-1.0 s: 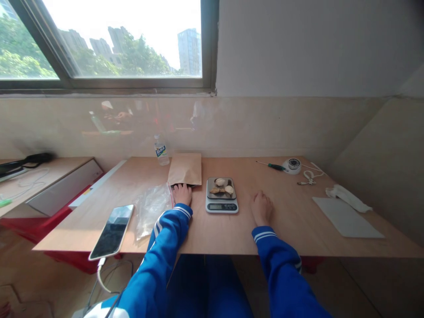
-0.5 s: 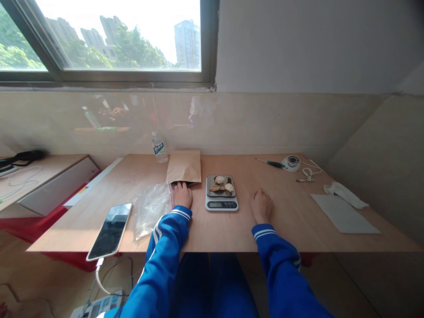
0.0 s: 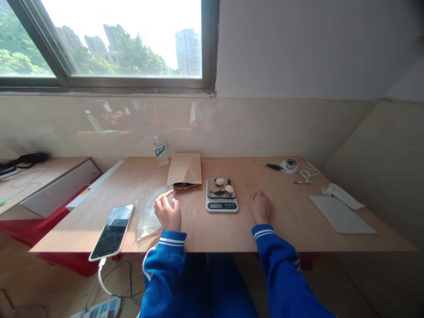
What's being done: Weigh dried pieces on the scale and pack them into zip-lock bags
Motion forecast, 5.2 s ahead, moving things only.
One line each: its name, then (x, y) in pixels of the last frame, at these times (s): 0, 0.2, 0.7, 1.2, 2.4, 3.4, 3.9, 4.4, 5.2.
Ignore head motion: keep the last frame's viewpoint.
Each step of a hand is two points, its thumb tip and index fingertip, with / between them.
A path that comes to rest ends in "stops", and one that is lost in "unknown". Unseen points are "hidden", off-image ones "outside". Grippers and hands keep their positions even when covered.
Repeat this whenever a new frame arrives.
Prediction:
clear zip-lock bag with red seal: hidden (161, 208) (167, 205) (189, 212) (192, 220) (196, 219) stops
pale dried slice with dark edge: (229, 189) (229, 189) (229, 189) (229, 189) (232, 186) (196, 215) (196, 214) (196, 213) hidden
brown dried piece: (217, 191) (217, 191) (217, 191) (217, 191) (217, 191) (219, 191) (196, 204) hidden hidden
round pale dried slice: (220, 181) (220, 181) (220, 181) (220, 181) (220, 181) (220, 181) (220, 181) (219, 181) (221, 198)
left hand: (174, 201)/(174, 194) (175, 207)/(174, 203) (180, 205)/(176, 200) (196, 218)/(195, 210) (183, 210)/(183, 214) (182, 212)/(182, 217) unknown
right hand: (257, 195)/(257, 196) (257, 195)/(257, 196) (254, 196)/(251, 197) (201, 217)/(202, 218) (234, 191)/(236, 188) (223, 192)/(220, 189) (201, 202)/(197, 196) (217, 182)/(213, 178) (216, 197)/(216, 197)

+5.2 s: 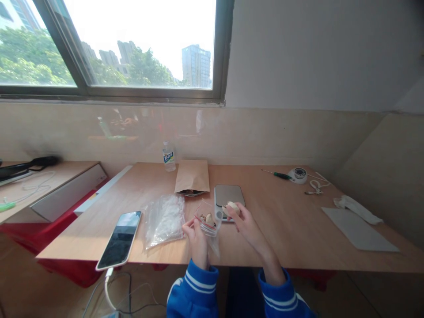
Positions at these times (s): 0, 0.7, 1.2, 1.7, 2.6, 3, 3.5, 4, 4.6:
clear zip-lock bag with red seal: (207, 226) (209, 226) (219, 232) (223, 235) (226, 243) (226, 241) stops
right hand: (230, 207)/(229, 207) (219, 233)/(229, 215) (232, 229)/(226, 223) (242, 228)/(233, 218) (252, 230)/(242, 231) (248, 230)/(242, 228) stops

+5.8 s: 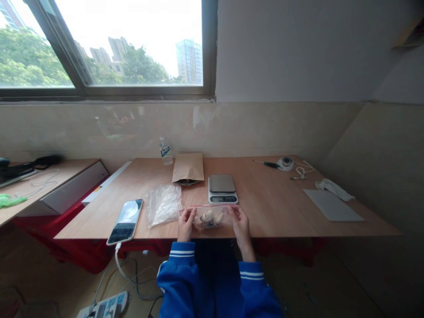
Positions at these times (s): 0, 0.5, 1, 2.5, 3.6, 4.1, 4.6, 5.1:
left hand: (197, 210)/(196, 211) (199, 213)/(196, 215) (198, 212)/(198, 211) (206, 214)/(204, 213) (207, 214)/(205, 213) (213, 216)/(215, 214) (211, 214)/(211, 214) (210, 213)/(213, 215)
right hand: (229, 208)/(228, 205) (227, 211)/(226, 210) (226, 209)/(224, 207) (221, 213)/(220, 211) (218, 211)/(219, 207) (219, 212)/(218, 216) (214, 214)/(214, 212) (219, 212)/(216, 214)

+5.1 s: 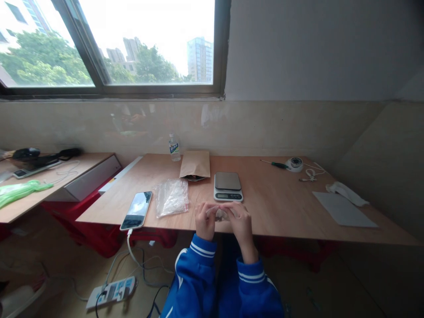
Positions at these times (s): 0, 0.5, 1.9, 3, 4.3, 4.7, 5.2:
clear zip-lock bag with red seal: (221, 214) (220, 212) (239, 203) (257, 186) stops
left hand: (215, 207)/(218, 209) (211, 205)/(214, 206) (213, 202)/(216, 202) (195, 196)/(201, 196) (199, 180)/(196, 179) (202, 181)/(197, 180) (201, 186)/(196, 181)
right hand: (224, 207)/(221, 208) (229, 207)/(224, 209) (255, 210)/(253, 204) (267, 189)/(268, 184) (266, 194)/(263, 194) stops

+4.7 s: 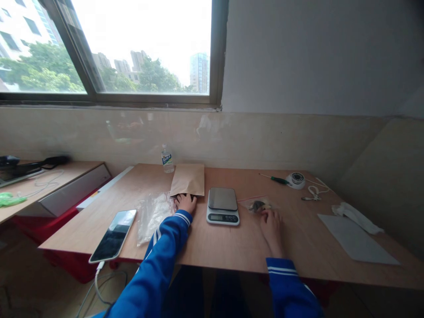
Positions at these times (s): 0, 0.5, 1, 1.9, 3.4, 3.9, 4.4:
tan dried pieces: hidden hidden hidden (213, 197) (223, 199) stops
left hand: (194, 197)/(189, 196) (193, 204)/(189, 197) (190, 204)/(190, 199) (210, 201)/(212, 195) (186, 205)/(189, 199) (192, 197)/(190, 198) (194, 198)/(191, 194)

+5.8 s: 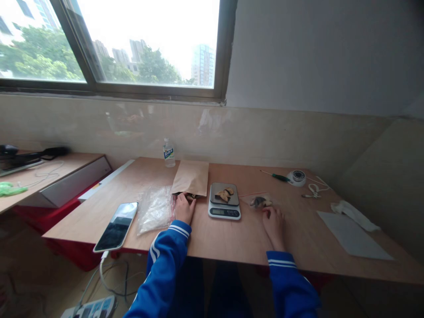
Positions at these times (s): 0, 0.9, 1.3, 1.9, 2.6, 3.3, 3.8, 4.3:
small tan dried slice: (189, 197) (195, 198) (217, 188) stops
dark dried piece: hidden hidden hidden hidden hidden hidden (194, 206) (217, 199)
left hand: (193, 200)/(187, 194) (199, 201)/(194, 194) (220, 190)/(219, 184) (194, 201)/(198, 200) (191, 196)/(194, 194) (192, 201)/(190, 196) (193, 209)/(193, 201) (220, 202)/(219, 196)

